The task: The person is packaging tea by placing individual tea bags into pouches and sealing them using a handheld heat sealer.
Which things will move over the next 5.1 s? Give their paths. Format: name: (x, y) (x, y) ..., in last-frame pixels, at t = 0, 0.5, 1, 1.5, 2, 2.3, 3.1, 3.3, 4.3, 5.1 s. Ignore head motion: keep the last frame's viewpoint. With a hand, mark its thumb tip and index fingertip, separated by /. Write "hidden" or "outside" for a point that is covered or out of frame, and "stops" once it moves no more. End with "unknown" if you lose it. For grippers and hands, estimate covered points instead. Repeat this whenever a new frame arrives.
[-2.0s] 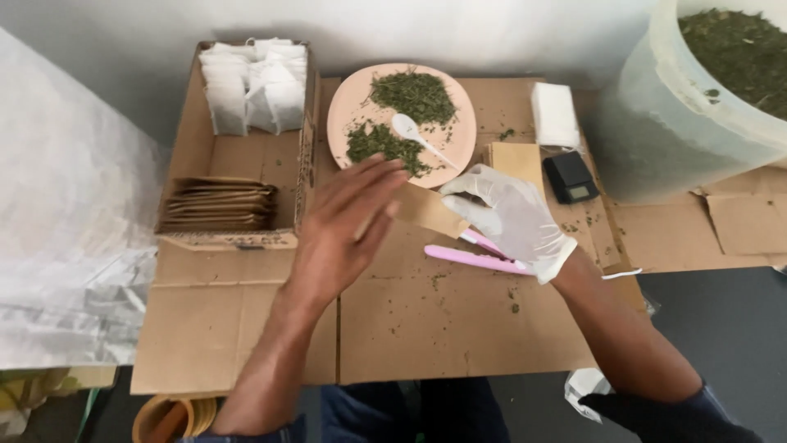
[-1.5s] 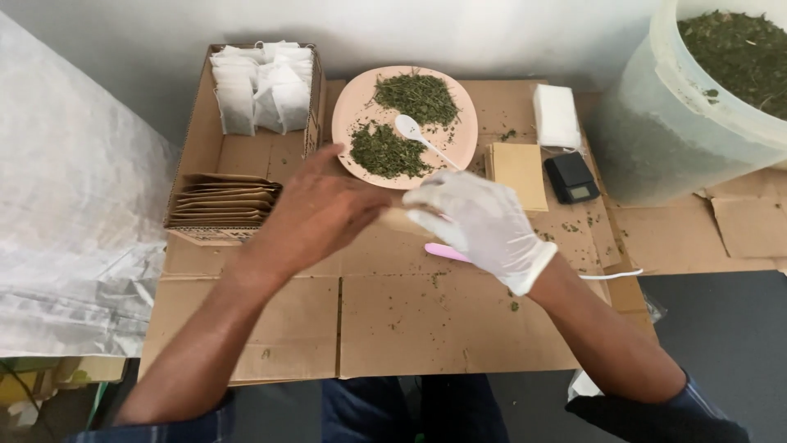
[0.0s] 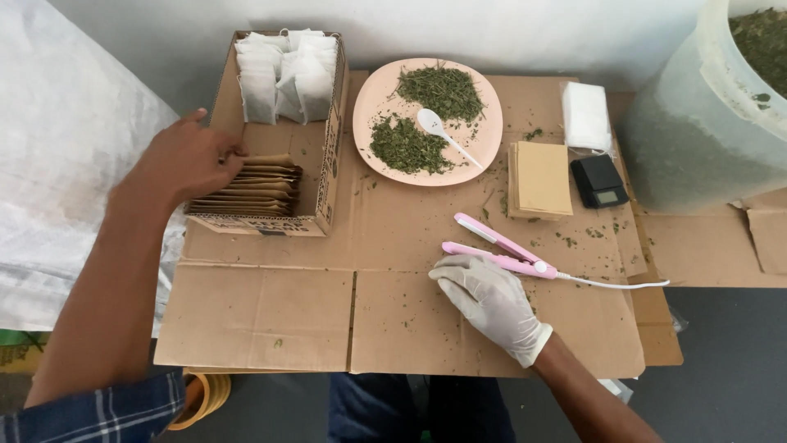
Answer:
filled brown paper pouch: (261, 162) (279, 162) (268, 161) stops
white tea bag with string: hidden hidden hidden hidden (309, 94) (309, 93) (309, 80) (306, 58) (400, 133) (474, 270)
left hand: (224, 153)/(231, 157) (293, 130)/(277, 146) (292, 137)/(276, 151) (305, 98)/(296, 73) (302, 93)/(295, 87) (297, 92)/(291, 84) (285, 75)/(285, 66) (282, 58)/(277, 46) (373, 129)/(380, 106) (426, 247)/(429, 238)
right hand: (443, 287)/(436, 277) (429, 301)/(422, 296) (431, 299)/(425, 293) (435, 298)/(427, 286) (437, 296)/(429, 284) (437, 295)/(430, 284) (436, 296)/(428, 284) (435, 296)/(429, 285) (470, 278)/(463, 247) (477, 255)/(477, 252)

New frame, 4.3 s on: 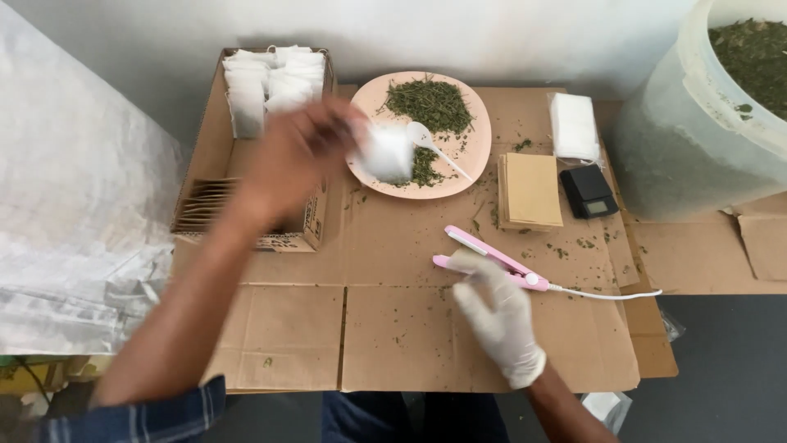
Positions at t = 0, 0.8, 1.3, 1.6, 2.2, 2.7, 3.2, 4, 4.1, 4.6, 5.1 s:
white tea bag with string: (386, 150) (463, 285) (473, 271) (448, 286) (414, 257) (415, 264) (424, 271) (427, 279) (425, 279) (423, 278) (416, 277)
pink handheld heat sealer: (497, 261) (497, 261) (497, 261) (497, 261) (497, 261) (455, 264) (424, 268) (434, 259) (434, 259) (425, 262) (405, 275)
left hand: (359, 147)/(365, 124) (415, 263)/(418, 253) (427, 320)/(429, 283) (448, 314)/(438, 254) (409, 271)/(404, 203) (410, 277)/(409, 217) (419, 287)/(420, 229) (421, 288)/(429, 229) (420, 288)/(428, 229) (420, 288)/(421, 224) (420, 282)/(415, 220)
right hand: (459, 293)/(452, 262) (465, 270)/(466, 267) (485, 259)/(475, 253) (465, 277)/(457, 261) (487, 291)/(504, 240) (476, 284)/(485, 243) (466, 299)/(475, 252) (453, 285)/(460, 252) (454, 284)/(458, 252) (450, 280)/(456, 252) (447, 280)/(452, 255)

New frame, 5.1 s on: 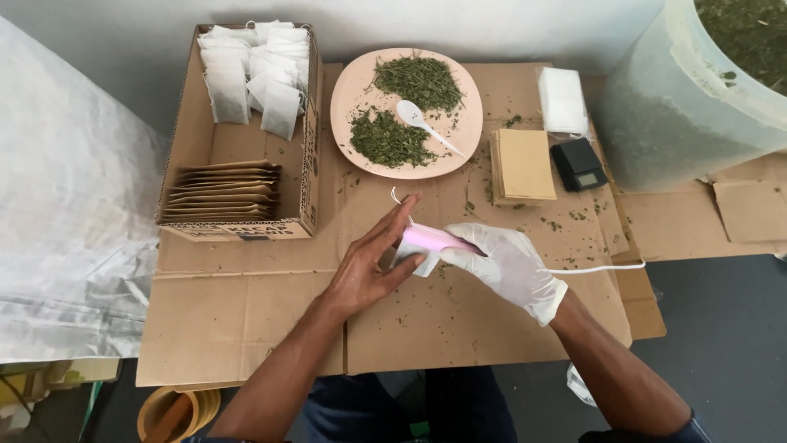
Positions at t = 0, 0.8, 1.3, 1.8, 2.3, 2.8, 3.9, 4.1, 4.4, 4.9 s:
white tea bag with string: (418, 255) (419, 254) (420, 251) (413, 248) (414, 246) (416, 249) (408, 244) (405, 242) stops
pink handheld heat sealer: (443, 241) (435, 244) (437, 239) (435, 235) (444, 233) (442, 237) (429, 235) (427, 234) (427, 229) (424, 221)
left hand: (422, 260)/(414, 198) (423, 255)/(413, 195) (421, 253)/(411, 191) (418, 248)/(406, 187) (422, 245)/(413, 187) (422, 242)/(413, 189) (416, 239)/(404, 183) (415, 239)/(404, 183) (415, 235)/(403, 181) (415, 232)/(401, 175)
right hand: (447, 256)/(449, 232) (445, 247)/(440, 245) (443, 241)/(437, 244) (434, 247)/(434, 226) (438, 249)/(442, 221) (436, 246)/(442, 219) (435, 240)/(440, 214) stops

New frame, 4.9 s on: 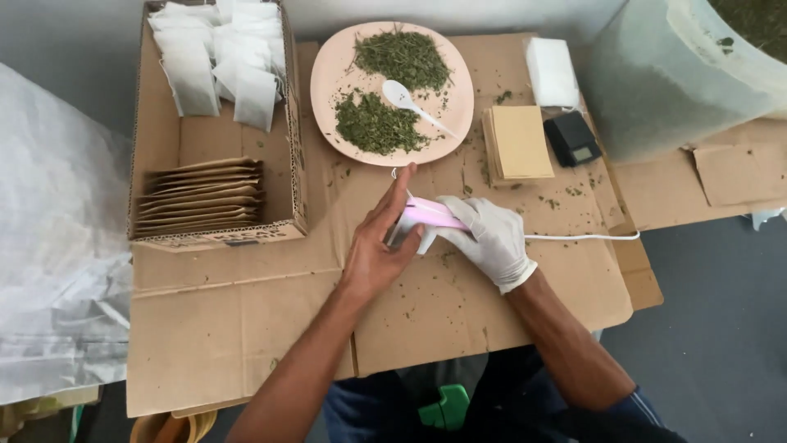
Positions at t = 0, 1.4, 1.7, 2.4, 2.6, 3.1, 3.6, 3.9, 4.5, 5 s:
white tea bag with string: (414, 231) (411, 232) (415, 235) (412, 233) (416, 234) (414, 237) (413, 237) (412, 239) (401, 216) (400, 213)
pink handheld heat sealer: (440, 215) (437, 223) (441, 227) (451, 229) (458, 227) (461, 225) (454, 227) (454, 228) (500, 222) (506, 232)
left hand: (423, 225)/(407, 166) (424, 228)/(409, 168) (425, 228)/(407, 169) (425, 231)/(411, 170) (424, 229)/(409, 170) (425, 229)/(412, 171) (424, 232)/(405, 173) (422, 231)/(406, 172) (397, 218)/(370, 161) (396, 215)/(366, 158)
right hand: (440, 229)/(444, 199) (443, 230)/(446, 200) (444, 228)/(447, 202) (439, 232)/(443, 205) (441, 232)/(443, 206) (440, 232)/(442, 206) (439, 233)/(442, 205) (438, 235)/(441, 208) (476, 235)/(480, 191) (484, 251)/(491, 210)

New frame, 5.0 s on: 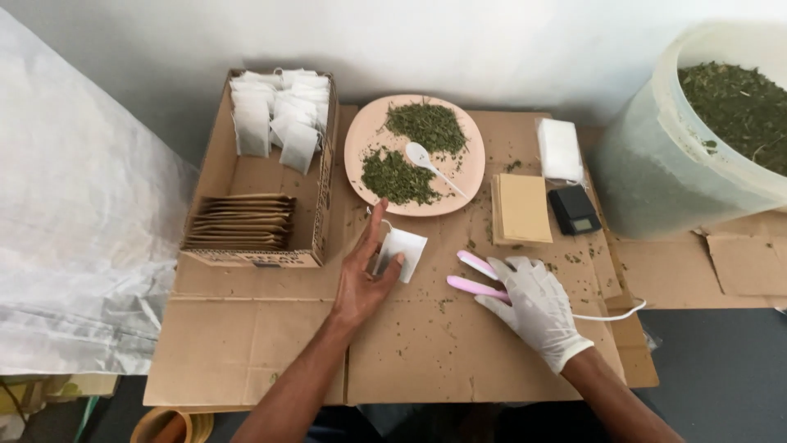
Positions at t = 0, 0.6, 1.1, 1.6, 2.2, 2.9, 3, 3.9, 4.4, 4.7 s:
white tea bag with string: (402, 252) (401, 251) (405, 251) (407, 257) (452, 279) (512, 245) (536, 238) (490, 327) (488, 322) (494, 320)
pink handheld heat sealer: (488, 279) (536, 291) stops
flat brown paper pouch: (524, 208) (524, 208) (522, 208) (535, 192) (440, 317) (437, 285) (434, 286) (469, 312) (465, 293) (475, 292)
left hand: (399, 255)/(378, 203) (401, 253)/(378, 199) (403, 252)/(380, 199) (404, 258)/(386, 206) (447, 286)/(443, 216) (429, 273)/(381, 195) (422, 267)/(373, 190) (460, 306)/(431, 222) (464, 318)/(489, 283) (465, 315)/(482, 279)
right hand: (482, 300)/(491, 262) (541, 245)/(551, 229) (530, 250)/(530, 222) (556, 196)/(554, 189) (464, 286)/(453, 265) (530, 235)/(530, 199) (533, 237)/(534, 201) (490, 292)/(476, 296) (465, 302)/(465, 295) (469, 290)/(477, 299)

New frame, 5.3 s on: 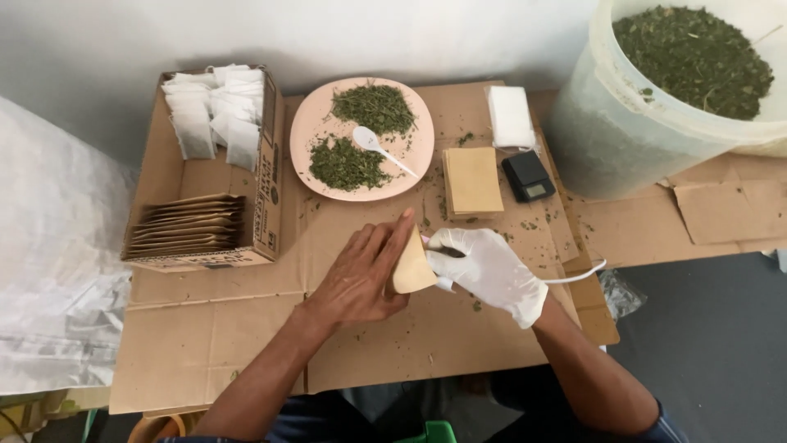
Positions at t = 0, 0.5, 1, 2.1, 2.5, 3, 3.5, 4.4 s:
white tea bag with string: (445, 283) hidden hidden (465, 283) (471, 271) (479, 255) (488, 238) (452, 228)
flat brown paper pouch: (413, 263) (423, 278) (429, 275) (436, 256) (441, 261) (437, 263) (408, 254) (421, 258)
left hand: (401, 292)/(413, 213) (404, 296)/(441, 232) (415, 293)/(443, 231) (389, 257)/(392, 238) (440, 311)/(443, 236) (441, 286)/(439, 233) (410, 282)/(398, 225) (434, 292)/(410, 227)
right hand: (427, 262)/(427, 265) (428, 289)/(433, 279) (448, 282)/(450, 280) (444, 273)/(441, 260) (448, 279)/(430, 257) (458, 267)/(435, 240) (485, 230)/(480, 224) (449, 226)/(448, 216)

